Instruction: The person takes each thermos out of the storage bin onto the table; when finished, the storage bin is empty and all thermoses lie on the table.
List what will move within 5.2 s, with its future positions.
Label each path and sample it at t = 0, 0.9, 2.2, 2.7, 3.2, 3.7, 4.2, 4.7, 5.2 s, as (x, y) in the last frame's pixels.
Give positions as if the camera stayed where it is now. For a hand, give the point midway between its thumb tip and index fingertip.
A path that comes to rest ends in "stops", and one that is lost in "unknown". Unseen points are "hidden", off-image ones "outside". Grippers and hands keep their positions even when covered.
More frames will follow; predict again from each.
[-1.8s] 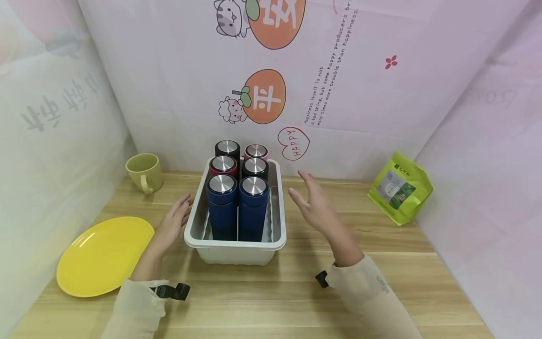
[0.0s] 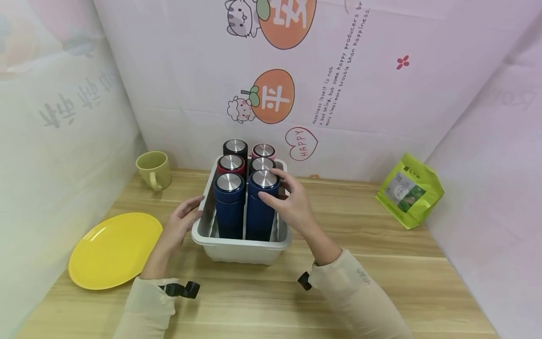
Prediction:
blue thermos: (262, 205) (304, 163) (361, 173) (361, 179) (363, 178) (376, 179) stops
right hand: (270, 182) (329, 122) (383, 142) (381, 149) (383, 150) (385, 133) (343, 120) (291, 136) (251, 164)

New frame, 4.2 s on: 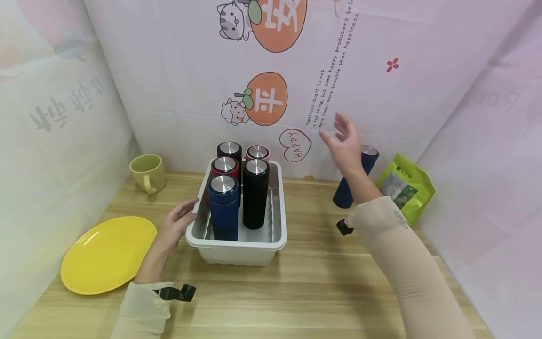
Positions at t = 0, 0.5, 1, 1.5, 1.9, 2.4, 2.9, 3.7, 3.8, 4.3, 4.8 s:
blue thermos: (224, 208) (224, 208) (224, 208) (224, 208) (224, 208) (224, 209) (228, 202) (265, 162) (275, 157) (320, 148) (329, 159)
right hand: (335, 121) (284, 137) (245, 165) (231, 185) (228, 188) (228, 189) (234, 175) (282, 116) (293, 109) (342, 105) (347, 126)

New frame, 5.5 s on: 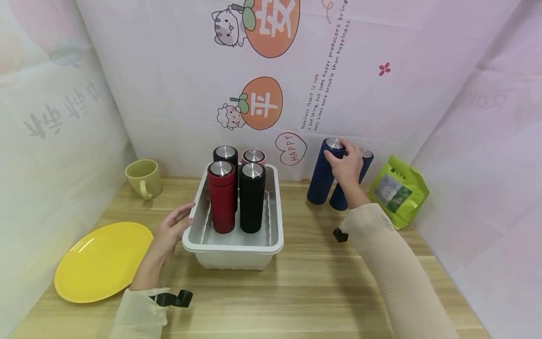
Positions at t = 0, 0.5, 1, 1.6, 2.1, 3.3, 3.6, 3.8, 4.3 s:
right hand: (339, 144) (338, 150) (339, 150) (340, 151) (337, 141) (267, 156) (259, 165) (258, 169) (257, 173)

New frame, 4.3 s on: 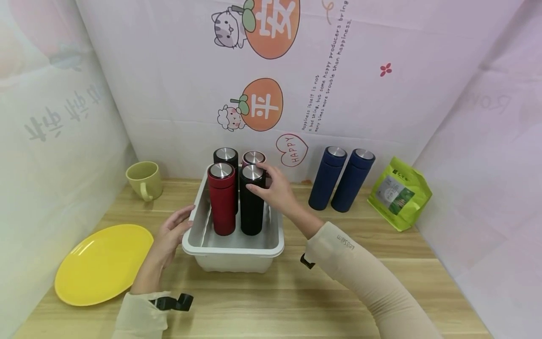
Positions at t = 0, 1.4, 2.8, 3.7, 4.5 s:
black thermos: (252, 200) (273, 162) (304, 167) (300, 178) (300, 178)
right hand: (257, 175) (290, 124) (319, 137) (312, 151) (312, 151)

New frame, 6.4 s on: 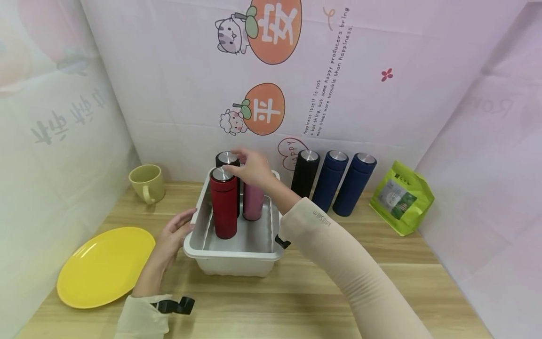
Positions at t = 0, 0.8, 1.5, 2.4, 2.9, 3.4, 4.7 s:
red thermos: (224, 202) (224, 203) (226, 201) (247, 171) (284, 162) (319, 168) (360, 201)
right hand: (232, 159) (225, 174) (225, 172) (256, 133) (304, 121) (340, 128) (381, 174)

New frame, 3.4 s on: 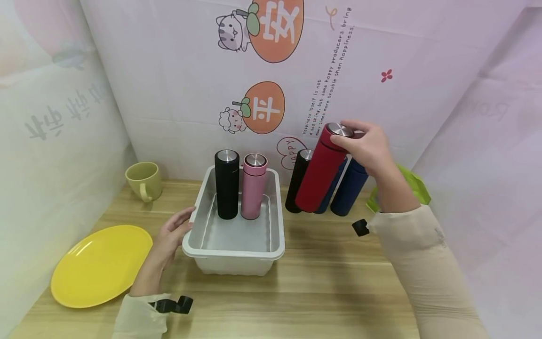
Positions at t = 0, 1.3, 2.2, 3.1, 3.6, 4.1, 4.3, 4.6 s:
red thermos: (323, 169) (361, 202) (360, 200) (368, 196) stops
right hand: (341, 128) (380, 174) (380, 173) (353, 144) (313, 139) (282, 147) (273, 151) (262, 158)

